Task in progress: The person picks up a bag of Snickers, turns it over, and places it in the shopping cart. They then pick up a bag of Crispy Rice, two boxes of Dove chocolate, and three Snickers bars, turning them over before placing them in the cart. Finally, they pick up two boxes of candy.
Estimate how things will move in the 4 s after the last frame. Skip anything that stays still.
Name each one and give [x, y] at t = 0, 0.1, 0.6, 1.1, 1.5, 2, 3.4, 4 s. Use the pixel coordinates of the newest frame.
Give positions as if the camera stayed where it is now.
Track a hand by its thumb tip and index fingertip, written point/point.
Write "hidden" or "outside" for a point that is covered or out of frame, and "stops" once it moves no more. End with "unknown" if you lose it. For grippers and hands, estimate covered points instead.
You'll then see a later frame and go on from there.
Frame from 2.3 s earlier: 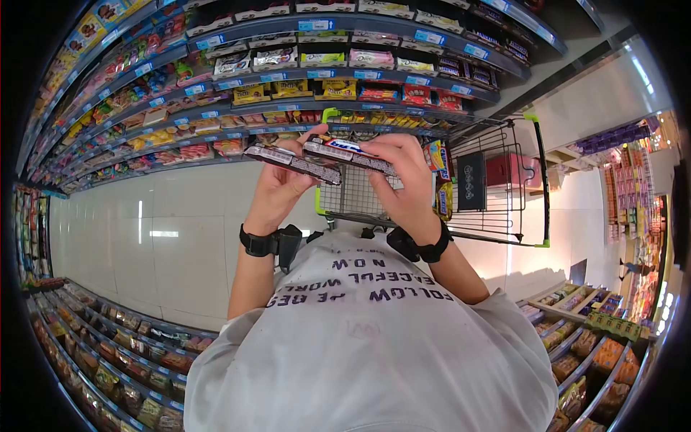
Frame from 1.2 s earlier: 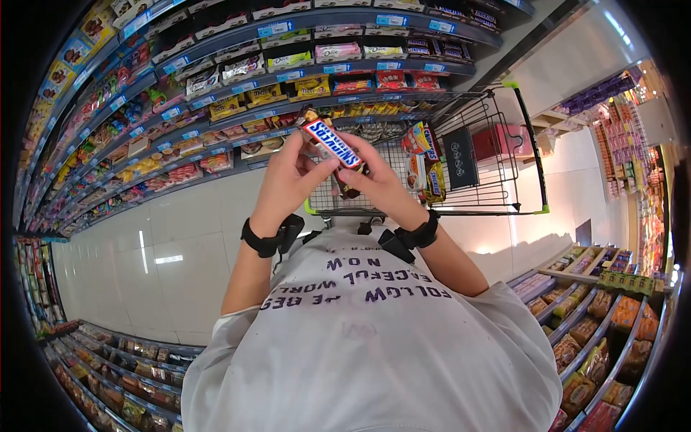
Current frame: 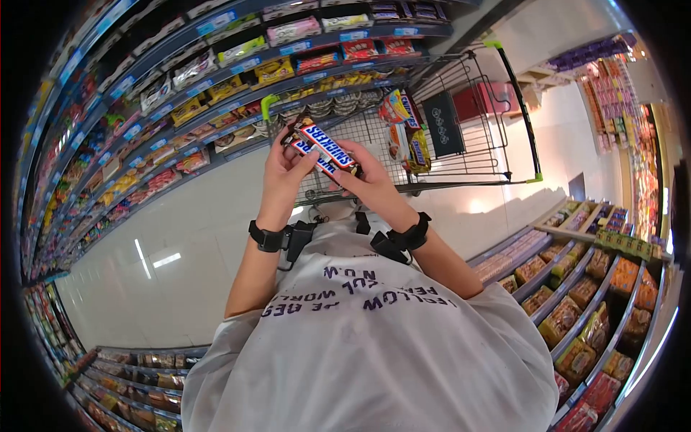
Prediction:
brown Snickers bar: [314, 160] [326, 153] [396, 133] [400, 118] [381, 148] [391, 179] [393, 174] [393, 174]
brown Snickers bar: [328, 146] [343, 140] [413, 124] [427, 118] [400, 170] [397, 182] hidden hidden
left hand: [314, 152]/[296, 124] [327, 145]/[315, 121] [394, 122]/[393, 113] [403, 109]/[396, 103] [380, 140]/[374, 140] [385, 176]/[382, 173] [120, 45]/[128, 35] outside
right hand: [337, 174]/[336, 144] [349, 169]/[350, 140] [418, 143]/[422, 128] [431, 128]/[433, 120] [407, 171]/[405, 175] [402, 178]/[400, 177] [538, 7]/[529, 3] outside

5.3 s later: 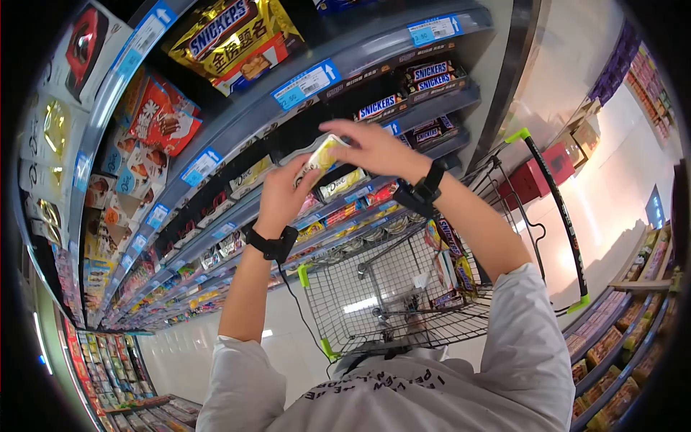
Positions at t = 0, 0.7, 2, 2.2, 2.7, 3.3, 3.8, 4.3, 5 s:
white and yellow Dove chocolate bar: [322, 159] [298, 352] [364, 398] [407, 367] [426, 328] [323, 354] [268, 363] [275, 357] [266, 366]
left hand: [317, 171]/[311, 158] [255, 370]/[258, 357] [318, 421]/[311, 415] [365, 396]/[364, 383] [405, 363]/[387, 339] [294, 375]/[286, 367] [239, 366]/[235, 350] [246, 375]/[244, 364] [236, 371]/[239, 364]
right hand: [335, 152]/[328, 132] [309, 376]/[304, 360] [390, 425]/outside [438, 397]/[434, 402] [475, 346]/[471, 317] [352, 369]/[338, 377] [265, 388]/[265, 388] [261, 373]/[264, 365] [268, 386]/[267, 374]

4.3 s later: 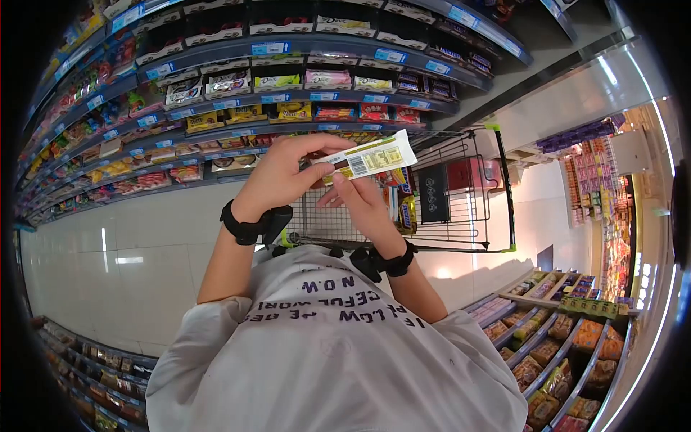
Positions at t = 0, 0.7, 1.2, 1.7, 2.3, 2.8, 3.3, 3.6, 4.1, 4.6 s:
white and yellow Dove chocolate bar: [364, 159] [353, 166] [363, 176] [369, 172] [369, 166] [373, 173] [353, 164] [349, 156] [375, 172] [378, 215]
left hand: [330, 167]/[348, 142] [320, 156]/[327, 147] [326, 173]/[341, 158] [338, 164]/[354, 150] [337, 169]/[359, 152] [356, 169]/[372, 151] [347, 163]/[354, 136] [327, 152]/[333, 134] [363, 162]/[366, 154] [379, 215]/[377, 209]
right hand: [340, 174]/[324, 175] [386, 174]/[373, 165] [405, 179]/[395, 152] [402, 182]/[391, 155] [398, 173]/[389, 165] [360, 190]/[366, 153] [357, 182]/[367, 153] [378, 173]/[384, 151] [388, 192]/[391, 179] [409, 219]/[407, 218]

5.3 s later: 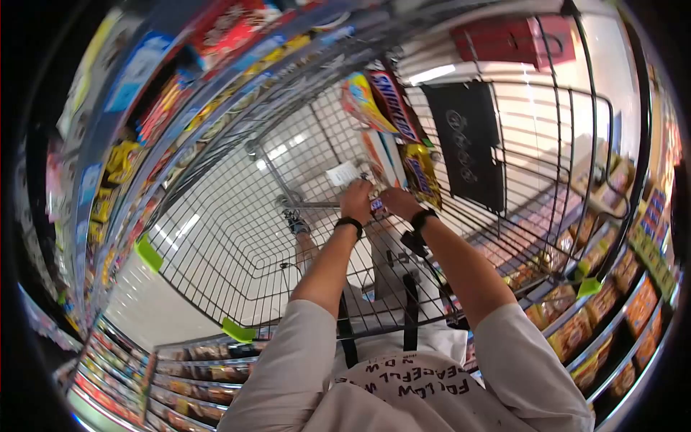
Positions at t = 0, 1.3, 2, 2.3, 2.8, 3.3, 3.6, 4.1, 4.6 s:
white and yellow Dove chocolate bar: [366, 179] [370, 197] stops
left hand: [366, 193]/[371, 187] [223, 307]/[211, 290] unknown
right hand: [379, 198]/[380, 196] [338, 339]/[336, 328] [418, 350]/[417, 337] unknown

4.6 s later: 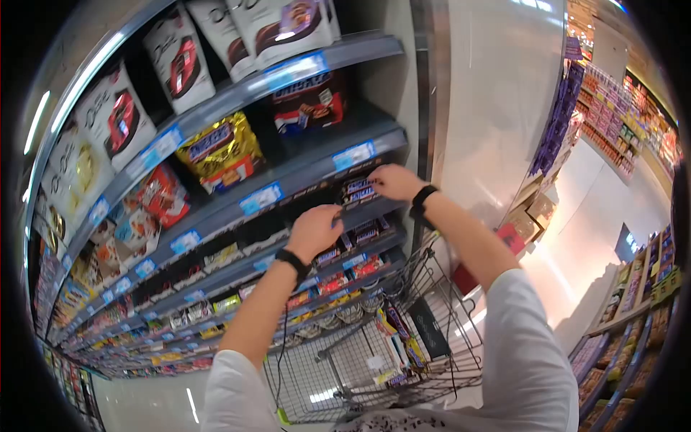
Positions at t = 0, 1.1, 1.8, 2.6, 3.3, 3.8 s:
Snickers bar with white sticker: [357, 186] [362, 186] [362, 195] [278, 372] [206, 425] outside
brown Snickers bar: [361, 194] [364, 194] [364, 202] [307, 356] [218, 421] [205, 428]
left hand: [341, 222]/[339, 210] [356, 191]/[355, 179] [355, 210]/[342, 184] [266, 369]/[268, 358] [197, 428]/[200, 418] outside/[188, 417]
right hand: [375, 184]/[371, 180] [370, 188]/[368, 176] [380, 206]/[379, 187] [309, 371]/[309, 358] [216, 426]/[216, 417] outside/[203, 427]

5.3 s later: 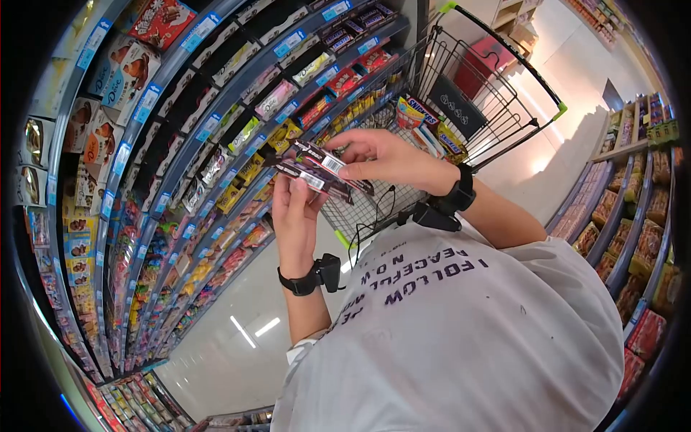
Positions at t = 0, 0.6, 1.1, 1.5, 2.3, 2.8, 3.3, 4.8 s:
Snickers bar with white sticker: [309, 178] [307, 182] [334, 176] [379, 146] [478, 102] [484, 93] [454, 122] [474, 134]
brown Snickers bar: [329, 163] [337, 164] [374, 150] [428, 127] [516, 78] [508, 75] [486, 97] [486, 105]
left hand: [300, 178]/[295, 157] [303, 184]/[296, 161] [335, 182]/[320, 157] [379, 151]/[364, 127] [469, 96]/[465, 92] [482, 93]/[469, 75] [451, 120]/[439, 107] [464, 119]/[460, 124]
right hand: [343, 175]/[328, 150] [350, 177]/[334, 151] [392, 164]/[370, 142] [445, 135]/[431, 114] [521, 90]/[522, 73] [515, 84]/[510, 72] [495, 100]/[483, 90] [498, 106]/[478, 102]

